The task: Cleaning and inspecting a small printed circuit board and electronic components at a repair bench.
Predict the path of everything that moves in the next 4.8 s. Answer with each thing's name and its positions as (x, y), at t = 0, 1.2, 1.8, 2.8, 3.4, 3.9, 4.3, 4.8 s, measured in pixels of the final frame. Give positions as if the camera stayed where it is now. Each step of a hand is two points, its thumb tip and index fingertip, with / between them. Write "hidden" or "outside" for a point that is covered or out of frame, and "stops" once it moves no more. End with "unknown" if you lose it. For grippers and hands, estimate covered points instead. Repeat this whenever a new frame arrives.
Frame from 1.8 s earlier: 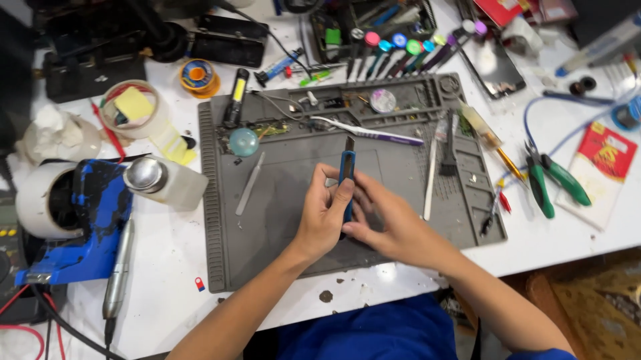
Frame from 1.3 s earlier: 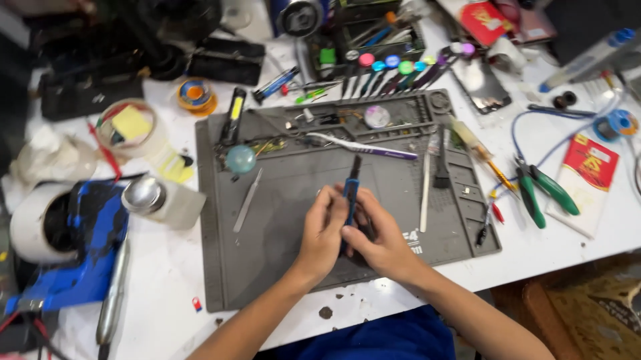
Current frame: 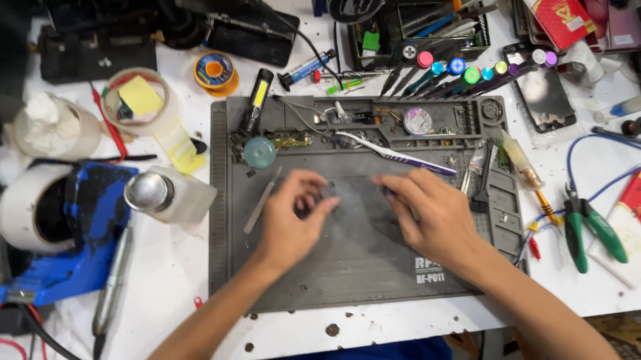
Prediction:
small circuit board with metal shield: (329, 190) (343, 188) (347, 189) stops
left hand: (337, 201)/(321, 185) (350, 197)/(343, 178) (351, 200)/(348, 180) (353, 203)/(350, 185) (353, 202)/(350, 186) (352, 204)/(348, 189) stops
right hand: (389, 192)/(379, 182) (363, 187)/(356, 182) (361, 189)/(353, 186) (370, 186)/(371, 185) (364, 184)/(368, 186) (364, 182)/(367, 184) (363, 184)/(366, 186) (363, 178)/(364, 181)

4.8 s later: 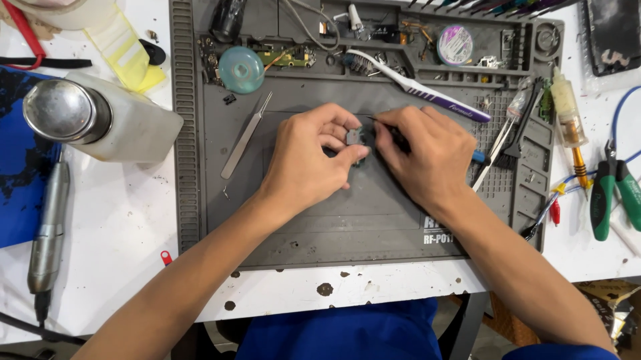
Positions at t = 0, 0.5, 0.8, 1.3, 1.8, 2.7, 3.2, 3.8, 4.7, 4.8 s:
right hand: (380, 119)/(381, 122) (374, 126)/(377, 131) (379, 130)/(380, 133) (376, 134)/(375, 136) (376, 136)/(374, 136) (381, 121)/(378, 125) (374, 124)/(375, 129) (379, 123)/(376, 127) (380, 127)/(380, 130) (379, 133)/(378, 139)

